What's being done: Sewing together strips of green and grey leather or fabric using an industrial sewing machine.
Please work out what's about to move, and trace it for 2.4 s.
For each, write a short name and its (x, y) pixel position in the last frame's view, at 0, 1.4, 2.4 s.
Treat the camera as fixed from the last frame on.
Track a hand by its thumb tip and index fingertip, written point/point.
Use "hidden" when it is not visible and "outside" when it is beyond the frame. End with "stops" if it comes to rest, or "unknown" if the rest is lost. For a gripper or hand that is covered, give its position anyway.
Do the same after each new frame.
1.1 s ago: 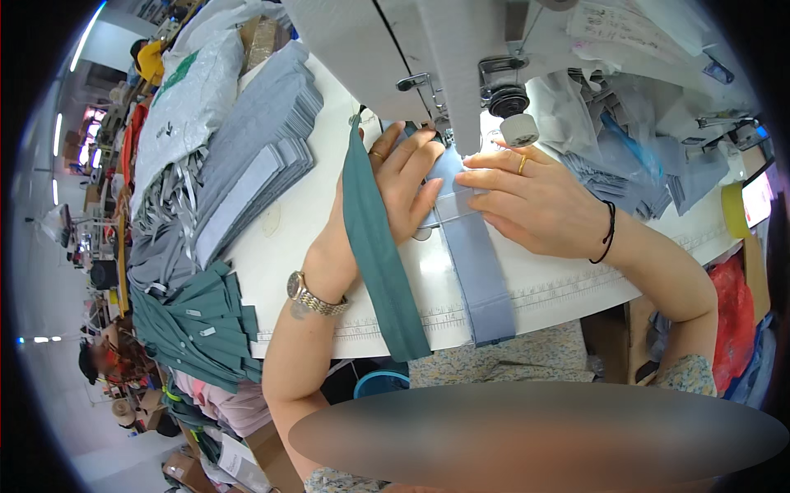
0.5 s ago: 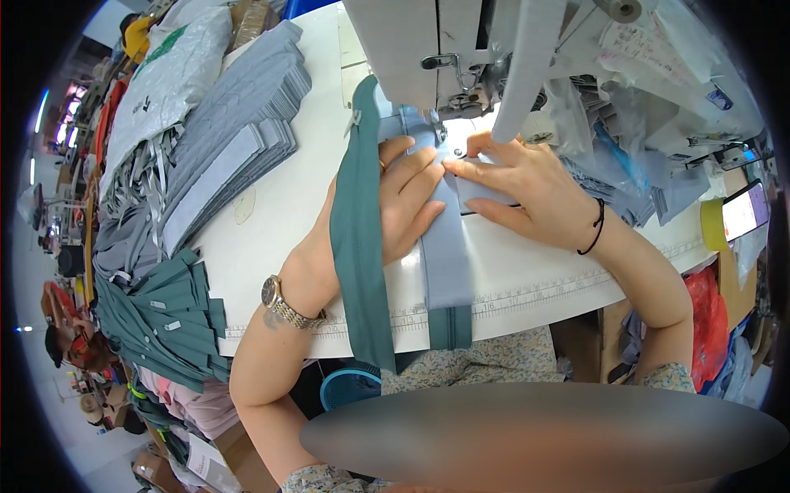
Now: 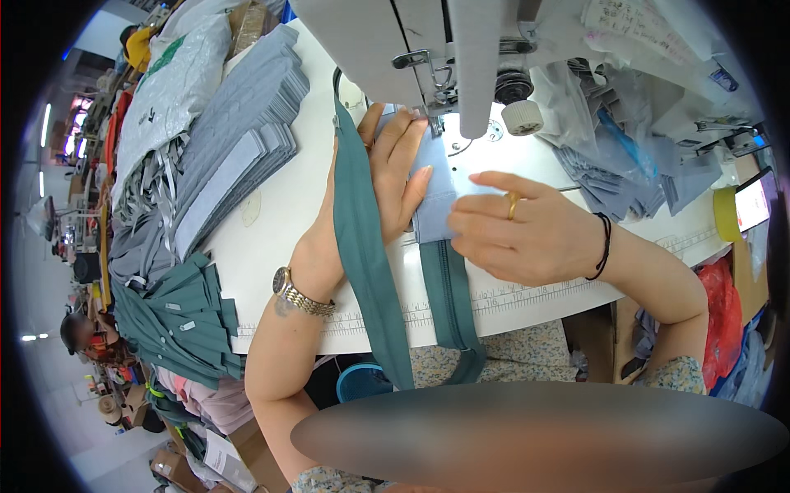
green zippered fabric strip: (374, 277) (359, 280) (349, 286)
grey-blue fabric strip: (431, 173) (392, 114) (390, 110)
left hand: (425, 174)/(418, 127) (424, 189)/(416, 132) (386, 177)/(383, 125)
right hand: (484, 244)/(466, 231) (473, 220)/(452, 171) (474, 215)/(453, 171)

